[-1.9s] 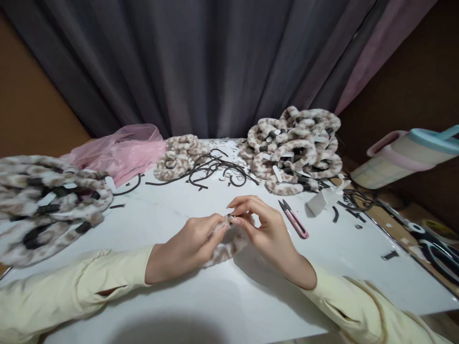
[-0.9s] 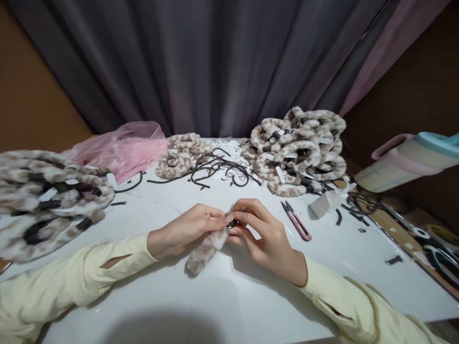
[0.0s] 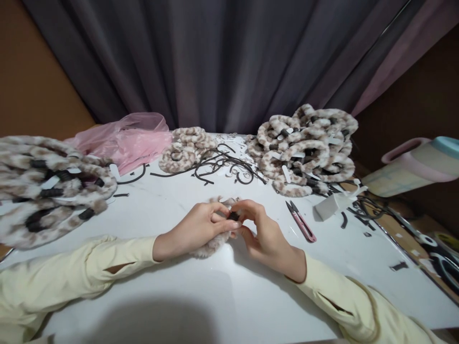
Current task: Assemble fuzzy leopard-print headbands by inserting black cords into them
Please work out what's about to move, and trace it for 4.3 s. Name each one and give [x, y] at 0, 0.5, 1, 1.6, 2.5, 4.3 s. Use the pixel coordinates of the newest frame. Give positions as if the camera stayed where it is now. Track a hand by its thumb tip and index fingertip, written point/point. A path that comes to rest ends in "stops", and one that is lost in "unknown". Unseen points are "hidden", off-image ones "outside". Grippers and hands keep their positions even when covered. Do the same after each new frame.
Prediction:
fuzzy leopard-print ring with black cord wrap: [215, 229] [210, 233] [210, 236] [211, 228] [214, 224] [225, 195]
left hand: [240, 222]/[235, 221] [237, 196]/[233, 225] [243, 236]/[231, 231] [235, 215]/[225, 223] [235, 207]/[223, 217] [239, 209]/[228, 220]
right hand: [239, 227]/[234, 208] [239, 228]/[236, 216] [241, 233]/[230, 221] [236, 223]/[239, 201] [238, 226]/[237, 233] [322, 206]/[339, 193]

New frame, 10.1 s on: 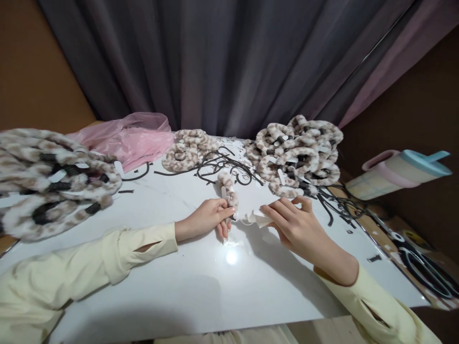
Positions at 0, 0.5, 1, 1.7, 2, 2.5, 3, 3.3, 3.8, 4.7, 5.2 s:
fuzzy leopard-print ring with black cord wrap: [227, 193] [229, 194] [229, 193] [229, 194] [230, 195] [231, 194] [232, 194] [234, 195] [232, 193] [231, 187] [232, 185]
small translucent glue bottle: [264, 219] [269, 221] [271, 220] [275, 219] [277, 221] [280, 223] [397, 196] [360, 203] [335, 202] stops
pink thread snips: hidden hidden hidden hidden hidden hidden [297, 220] [297, 220] [297, 220] [289, 192] [264, 202]
left hand: [240, 208]/[230, 217] [241, 208]/[230, 216] [241, 208]/[231, 216] [242, 209]/[232, 217] [242, 209]/[232, 217] [242, 209]/[231, 218] [242, 209]/[230, 218] [246, 210]/[232, 217] [244, 209]/[232, 217] [241, 179]/[243, 195] [238, 171]/[243, 187]
right hand: [274, 214]/[262, 213] [278, 215]/[265, 214] [278, 216]/[266, 215] [275, 216]/[265, 214] [276, 216]/[264, 214] [277, 218]/[267, 217] [348, 195]/[344, 193] [328, 200]/[333, 198] [334, 206]/[344, 185] [297, 183]/[288, 189] [255, 206]/[260, 210]

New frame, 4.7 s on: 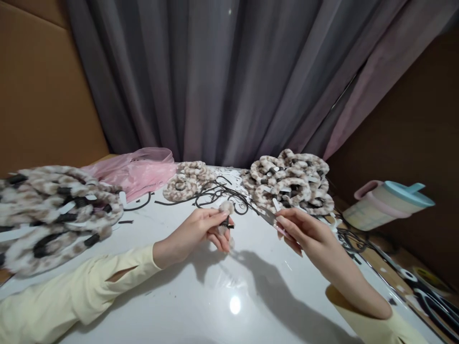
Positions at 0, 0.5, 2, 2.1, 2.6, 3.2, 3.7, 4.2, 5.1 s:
fuzzy leopard-print ring with black cord wrap: [224, 220] [223, 218] [222, 219] [221, 220] [217, 216] [214, 208] [219, 202] [219, 199] [224, 205]
pink thread snips: [276, 226] [253, 235] [246, 236] [246, 236] [239, 236] [238, 228] [242, 223] [248, 222] [245, 225]
left hand: [232, 212]/[235, 227] [229, 205]/[234, 220] [235, 212]/[235, 224] [233, 212]/[235, 224] [230, 210]/[235, 226] [229, 208]/[235, 215] [233, 206]/[237, 213] [227, 199]/[230, 208] [235, 208]/[237, 215]
right hand: [282, 216]/[277, 221] [245, 239]/[251, 243] [241, 239]/[246, 245] [242, 238]/[244, 243] [244, 241]/[238, 226] [236, 228]/[234, 231] [239, 226]/[238, 227] [246, 225]/[250, 233] [242, 227]/[248, 236]

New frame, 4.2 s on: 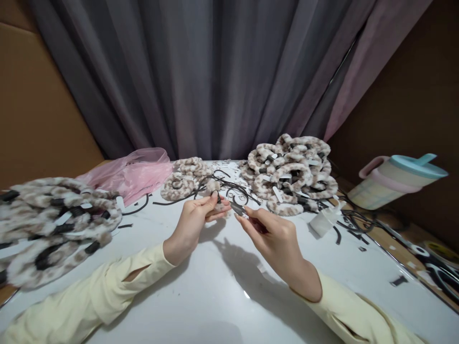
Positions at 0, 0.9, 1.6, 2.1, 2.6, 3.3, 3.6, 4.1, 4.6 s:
fuzzy leopard-print ring with black cord wrap: [213, 194] [219, 199] [220, 199] [220, 201] [219, 199] [230, 238] [233, 239] [235, 240] [231, 242]
pink thread snips: [244, 214] [242, 218] [242, 217] [242, 218] [263, 231] [275, 240] [281, 244] [295, 255] [295, 255]
left hand: [221, 193]/[226, 202] [230, 201]/[233, 208] [225, 199]/[234, 210] [228, 201]/[236, 210] [229, 208]/[226, 220] [227, 241]/[239, 234] [227, 243]/[238, 233] [229, 240]/[244, 230] [225, 240]/[223, 253]
right hand: [243, 217]/[247, 225] [239, 220]/[246, 228] [240, 220]/[251, 229] [239, 220]/[252, 232] [256, 233]/[267, 238] [232, 248]/[233, 245] [234, 245]/[238, 255] [247, 239]/[249, 253] [246, 242]/[240, 241]

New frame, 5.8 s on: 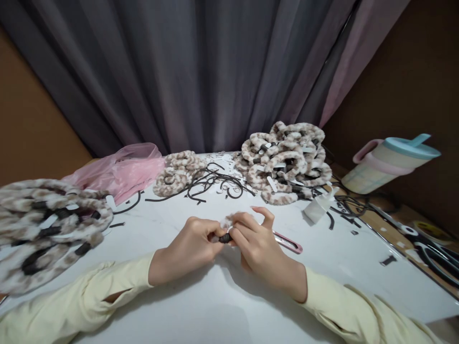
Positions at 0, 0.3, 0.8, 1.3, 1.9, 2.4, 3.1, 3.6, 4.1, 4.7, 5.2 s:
fuzzy leopard-print ring with black cord wrap: [225, 234] [227, 233] [231, 231] [229, 238] [229, 240] [228, 252] [205, 224] stops
left hand: [217, 238]/[211, 250] [223, 230]/[229, 233] [223, 237]/[233, 234] [227, 236]/[223, 244] [231, 240]/[221, 241] [219, 239]/[216, 244] [186, 255]/[175, 264] [222, 251]/[229, 263] [221, 250]/[221, 243] [213, 233]/[218, 233] [209, 232]/[211, 229]
right hand: [240, 237]/[232, 245] [234, 227]/[238, 241] [233, 229]/[244, 248] [244, 235]/[243, 244] [242, 235]/[240, 245] [229, 230]/[242, 253] [243, 206]/[244, 194] [226, 276]/[218, 252] [224, 242]/[226, 238] [230, 240]/[217, 224] [227, 248]/[227, 240]

